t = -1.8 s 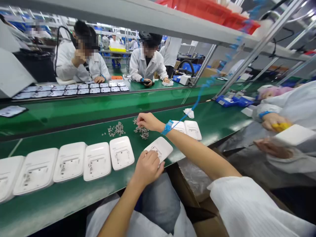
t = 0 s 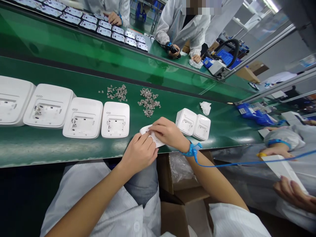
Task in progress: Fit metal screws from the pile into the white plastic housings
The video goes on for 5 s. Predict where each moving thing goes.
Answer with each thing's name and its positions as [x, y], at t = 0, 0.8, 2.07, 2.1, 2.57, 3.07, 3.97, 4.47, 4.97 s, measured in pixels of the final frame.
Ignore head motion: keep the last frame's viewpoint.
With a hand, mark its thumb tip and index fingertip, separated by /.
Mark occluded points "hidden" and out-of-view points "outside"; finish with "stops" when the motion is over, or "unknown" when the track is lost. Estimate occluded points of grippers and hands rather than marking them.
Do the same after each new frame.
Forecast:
white plastic housing: [153, 136] [153, 135] [154, 133] [154, 133] [143, 135] [110, 129] [105, 125] stops
white plastic housing: [186, 122] [186, 122] [186, 122] [186, 122] [186, 122] [186, 122] [179, 123] [176, 123] [191, 126]
white plastic housing: [116, 120] [116, 120] [116, 120] [116, 120] [116, 124] [78, 123] [59, 111] stops
white plastic housing: [83, 118] [83, 118] [83, 118] [83, 118] [84, 119] [23, 118] [43, 112] stops
white plastic housing: [49, 106] [49, 106] [49, 106] [49, 106] [49, 106] outside hidden hidden hidden
white plastic housing: [11, 101] [11, 101] [11, 101] [11, 101] [11, 101] outside hidden hidden hidden
left hand: [156, 148]/[153, 146] [155, 148]/[152, 147] [136, 148]/[137, 142] [130, 147]/[130, 141] [107, 141]/[107, 130] [74, 141]/[71, 128] [98, 85]/[95, 90] unknown
right hand: [154, 129]/[149, 131] [153, 133]/[150, 135] [144, 141]/[145, 135] [141, 144]/[144, 136] [135, 159]/[133, 147] [107, 157]/[104, 144] [151, 130]/[160, 126] [142, 123]/[152, 122] [169, 114]/[168, 113]

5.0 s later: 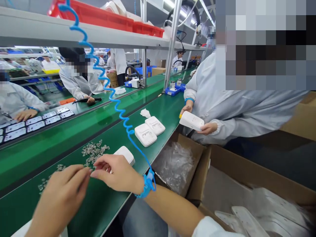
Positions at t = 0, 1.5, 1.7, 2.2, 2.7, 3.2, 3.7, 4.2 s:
white plastic housing: [123, 157] [113, 186] [112, 186] [111, 187] [111, 187] [112, 186] [114, 186] [111, 187]
left hand: [93, 176]/[96, 173] [119, 196]/[115, 189] [121, 197]/[116, 187] [121, 197]/[117, 190] [122, 196]/[116, 193] [123, 198]/[117, 192] [122, 198]/[117, 193] [121, 207]/[115, 193]
right hand: [89, 176]/[96, 169] [109, 175]/[111, 178] [111, 177]/[113, 181] [109, 177]/[106, 180] [107, 181]/[108, 182] [109, 176]/[106, 174] [106, 173]/[101, 172] [116, 183]/[119, 169]

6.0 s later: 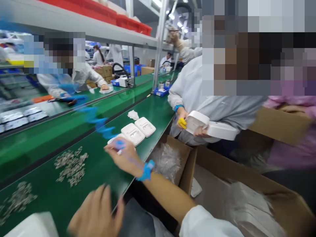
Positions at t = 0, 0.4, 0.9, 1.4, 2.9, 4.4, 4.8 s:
white plastic housing: [118, 143] [123, 150] [109, 181] [109, 183] [104, 181] [109, 178] [97, 197]
left hand: [123, 189]/[120, 178] [141, 164]/[131, 156] [120, 193]/[114, 188] [118, 191]/[114, 189] [119, 190]/[112, 184] [120, 194]/[112, 189] [117, 220]/[105, 204]
right hand: [107, 150]/[104, 151] [136, 145]/[136, 145] [103, 176]/[103, 180] [104, 180]/[105, 182] [101, 180]/[102, 181] [105, 169]/[104, 160] [131, 149]/[134, 144]

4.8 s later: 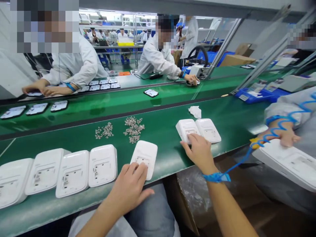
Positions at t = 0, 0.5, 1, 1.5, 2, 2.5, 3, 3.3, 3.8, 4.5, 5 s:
white plastic housing: [144, 159] [128, 158] stops
white plastic housing: [189, 131] [170, 139] [167, 140] [168, 145] [167, 151] [165, 151] stops
small metal screw: hidden hidden hidden hidden [148, 123] [167, 158] [174, 170] [175, 170] hidden hidden hidden
left hand: [152, 187]/[148, 168] [146, 172]/[136, 165] [186, 162]/[177, 151] [183, 163]/[173, 153] [171, 162]/[167, 162] [163, 162]/[167, 159] [170, 174]/[172, 174] [173, 175]/[175, 174] [173, 167]/[177, 171] [165, 161]/[172, 161] [163, 160]/[170, 163]
right hand: [184, 141]/[187, 137] [144, 119]/[143, 120] [142, 118]/[142, 119] [144, 118]/[143, 116] [151, 122]/[149, 123] [170, 161]/[166, 159] [181, 171]/[169, 169] [182, 167]/[171, 165] [167, 147]/[165, 149] [164, 148]/[163, 151] [166, 147]/[162, 148]

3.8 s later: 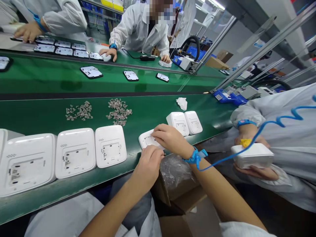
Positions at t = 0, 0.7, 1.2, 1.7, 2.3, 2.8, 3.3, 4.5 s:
white plastic housing: [152, 140] [151, 139] [151, 138] [152, 136] [151, 138] [154, 135] [156, 137] [125, 146]
white plastic housing: [178, 123] [178, 123] [178, 123] [178, 123] [178, 123] [178, 123] [178, 123] [164, 128]
left hand: [160, 155]/[164, 158] [152, 148]/[158, 148] [150, 148]/[156, 150] [150, 147]/[156, 148] [151, 147]/[155, 151] [156, 149]/[156, 150] [176, 161]/[164, 154] [149, 166]/[131, 152]
right hand: [155, 135]/[152, 137] [152, 136]/[149, 138] [154, 135]/[150, 136] [152, 140]/[149, 142] [152, 134]/[150, 134] [163, 148]/[158, 146] [180, 158]/[178, 156] [165, 136]/[164, 136]

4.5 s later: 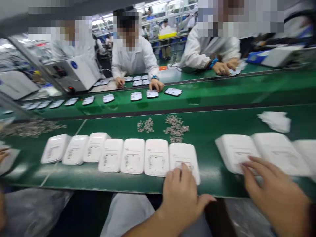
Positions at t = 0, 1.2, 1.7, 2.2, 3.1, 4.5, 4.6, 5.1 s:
white plastic housing: [184, 163] [176, 157] stops
white plastic housing: [238, 153] [219, 161] [219, 161] [219, 161] [218, 160] [219, 161] [220, 161] [215, 157]
left hand: [218, 200]/[192, 172] [248, 189]/[232, 168] [243, 185]/[231, 169] [240, 184]/[231, 167] [244, 191]/[231, 170] [245, 188]/[229, 170] [244, 187]/[229, 169] [248, 198]/[237, 179]
right hand: [245, 166]/[242, 165] [219, 155]/[217, 158] [218, 155]/[216, 158] [220, 153]/[215, 155] [219, 158]/[215, 161] [218, 152]/[215, 148] [222, 153]/[221, 146] [209, 151]/[217, 139]

